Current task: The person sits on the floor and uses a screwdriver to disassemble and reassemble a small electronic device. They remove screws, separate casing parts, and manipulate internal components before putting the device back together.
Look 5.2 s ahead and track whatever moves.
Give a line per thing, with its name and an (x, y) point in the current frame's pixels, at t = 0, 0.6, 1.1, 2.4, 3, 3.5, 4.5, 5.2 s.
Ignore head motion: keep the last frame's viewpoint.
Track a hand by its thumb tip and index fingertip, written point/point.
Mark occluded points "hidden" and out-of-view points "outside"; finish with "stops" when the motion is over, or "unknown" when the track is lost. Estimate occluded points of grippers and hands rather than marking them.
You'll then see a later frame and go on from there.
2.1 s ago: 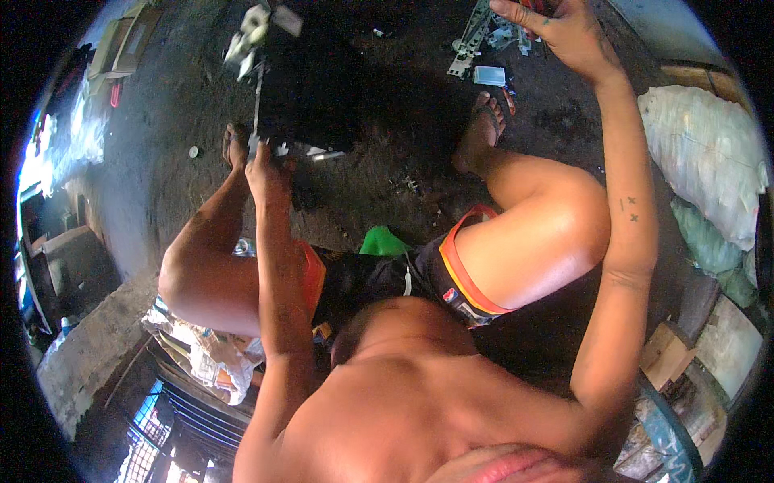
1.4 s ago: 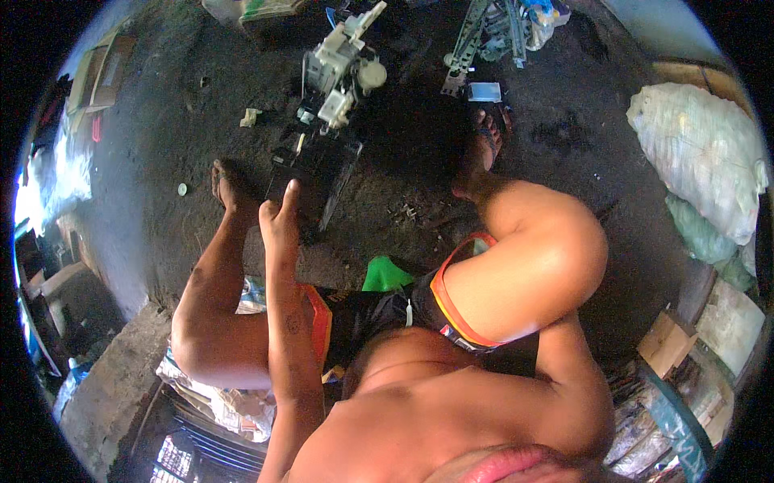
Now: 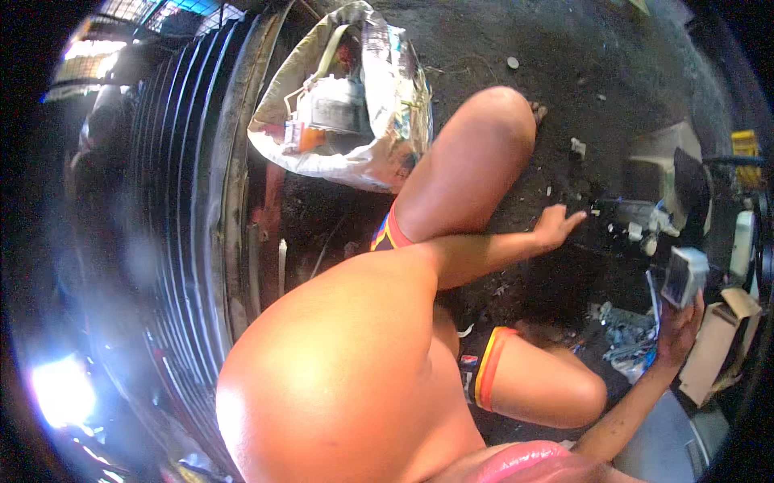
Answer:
black printer mechanism with white gears: (629, 227) (646, 203) (584, 222) (586, 252) (598, 211) (589, 179) (595, 193) (601, 202)
small silver-blue metal box: (685, 277) (355, 45) hidden hidden hidden hidden hidden hidden
red-handled screwdriver: hidden hidden hidden hidden hidden (508, 367) hidden (704, 326)
left hand: (582, 212)/(561, 218) (589, 233)/(579, 241) (582, 237)/(559, 249) (631, 248)/(625, 242) (629, 176)/(623, 152) (621, 139)/(614, 122) (621, 153)/(611, 124) (636, 177)/(623, 157)
right hand: (691, 301)/(686, 277) (349, 31)/(376, 12) (598, 98)/(612, 110) (624, 295)/(632, 279) (644, 273)/(653, 264) (587, 383)/(584, 380) (506, 345)/(509, 343) (690, 349)/(701, 343)

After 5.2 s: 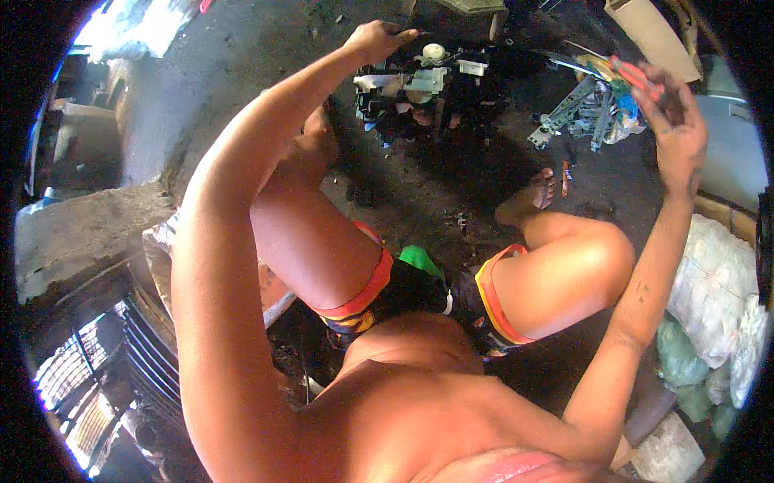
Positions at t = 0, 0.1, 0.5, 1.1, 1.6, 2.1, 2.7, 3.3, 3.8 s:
red-handled screwdriver: (614, 68) (570, 37) (380, 31) (400, 49) (415, 49) (405, 60) (425, 53) (416, 58) (382, 61)
left hand: (422, 36)/(400, 35) (437, 35)/(419, 38) (432, 41)/(418, 45) (425, 35)/(410, 41) (427, 33)/(409, 40) (421, 35)/(399, 43) (419, 33)/(404, 36) (421, 42)/(413, 44) (418, 38)/(404, 44)
right hand: (640, 90)/(643, 70) (631, 53)/(629, 30) outside (470, 14)/outside (468, 9)/outside (456, 10)/outside (426, 16)/(458, 2) (431, 21)/(454, 5) (429, 36)/(439, 19)

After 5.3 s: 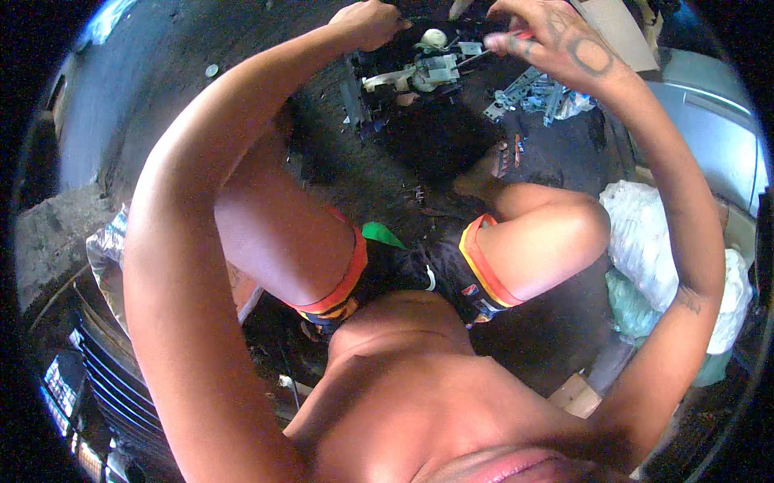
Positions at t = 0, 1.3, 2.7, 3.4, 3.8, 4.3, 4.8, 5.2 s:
black printer mechanism with white gears: (417, 75) (414, 74) (400, 79) (402, 73) (397, 73) (400, 71) (407, 71) (390, 72)
red-handled screwdriver: (487, 47) (488, 37) (473, 48) (489, 45) (488, 37) (487, 35) (492, 36) (468, 34)
left hand: (402, 26)/(380, 30) (390, 26)/(362, 33) (391, 26)/(371, 30) (389, 23)/(373, 25) stops
right hand: (493, 34)/(510, 25) (473, 12)/(499, 11) (485, 25)/(506, 9) (510, 27)/(506, 6) (506, 27)/(477, 7) (500, 26)/outside (495, 16)/outside (480, 12)/outside

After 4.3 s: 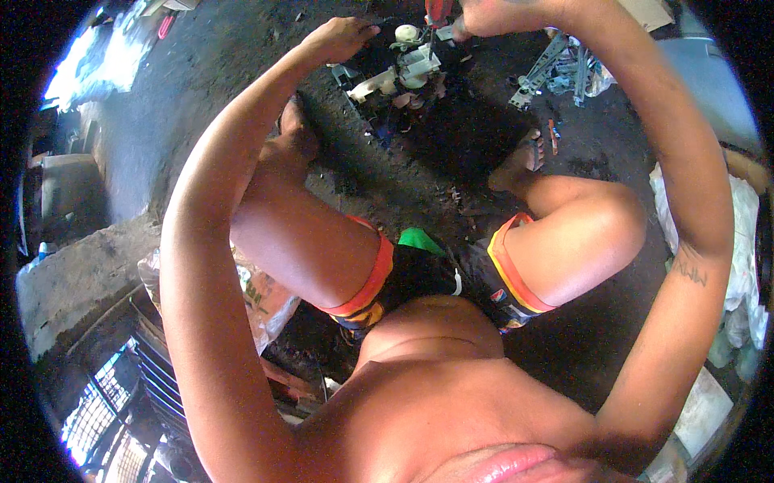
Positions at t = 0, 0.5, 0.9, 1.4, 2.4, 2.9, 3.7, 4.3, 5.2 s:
red-handled screwdriver: (435, 21) (446, 19) (427, 25) (429, 26) (433, 25) (439, 33) (425, 34) (456, 28) (500, 116)
left hand: (382, 32)/(370, 30) (386, 31)/(375, 31) (382, 31)/(370, 33) (376, 31)/(366, 33) (372, 28)/(362, 29) (378, 35)/(377, 33) (373, 38)/(375, 35) (367, 35)/(360, 35) (418, 38)/(390, 36)
right hand: (444, 6)/outside outside outside (422, 9)/outside (455, 6)/(463, 1) (460, 18)/(458, 18) (431, 44)/(427, 24) (446, 25)/(462, 25) (523, 131)/(510, 117)

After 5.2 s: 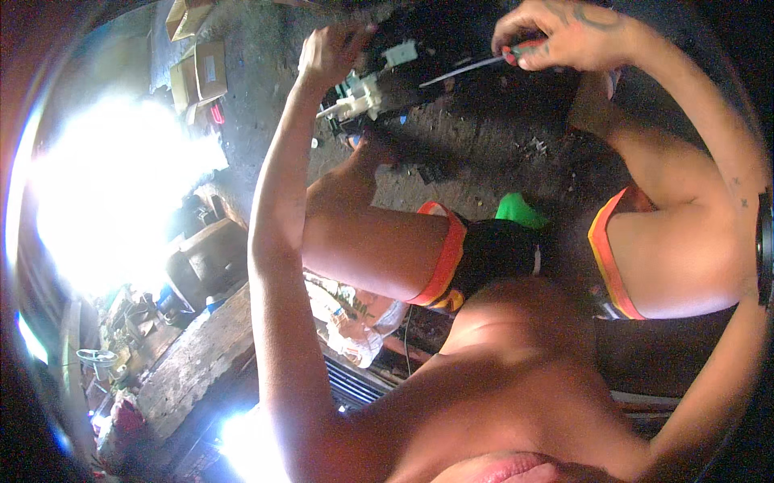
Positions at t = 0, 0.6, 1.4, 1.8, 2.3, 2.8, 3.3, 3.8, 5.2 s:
red-handled screwdriver: (503, 57) (462, 29) (456, 42) (454, 52) (438, 55) (441, 54) (442, 54) (439, 51) (439, 45)
left hand: (376, 22)/(361, 33) (361, 12)/(350, 23) stops
right hand: (540, 63)/(520, 48) (493, 15)/(482, 6) (474, 40)/(480, 42) (467, 44)/(475, 59) (451, 49)/(465, 65) (451, 49)/(457, 63) (452, 47)/(457, 63) (450, 48)/(457, 58) (454, 48)/(445, 45)

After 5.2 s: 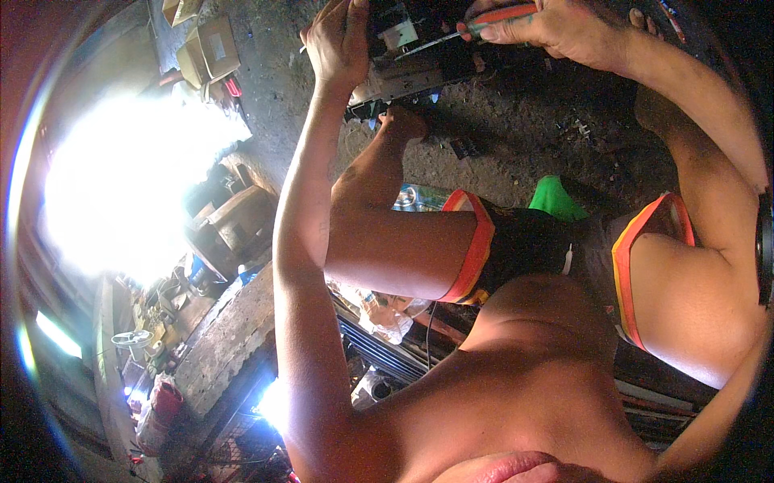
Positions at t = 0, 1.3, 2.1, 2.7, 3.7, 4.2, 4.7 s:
black printer mechanism with white gears: (409, 54) (409, 53) (410, 54) (410, 56) (411, 69) (409, 64) (407, 73)
red-handled screwdriver: (464, 31) (463, 33) (465, 32) (464, 31) (449, 52) (461, 48) (465, 63)
left hand: outside/(361, 6) outside/(360, 6) outside/(359, 12) (356, 0)/(356, 17) (355, 11)/(357, 27) (357, 13)/(364, 31) (353, 24)/(363, 38)
right hand: (483, 36)/(471, 31) (480, 35)/(470, 31) (480, 31)/(486, 38) (464, 21)/(491, 27) (488, 49)/(463, 39) (460, 34)/(471, 48) (497, 65)/(473, 50)

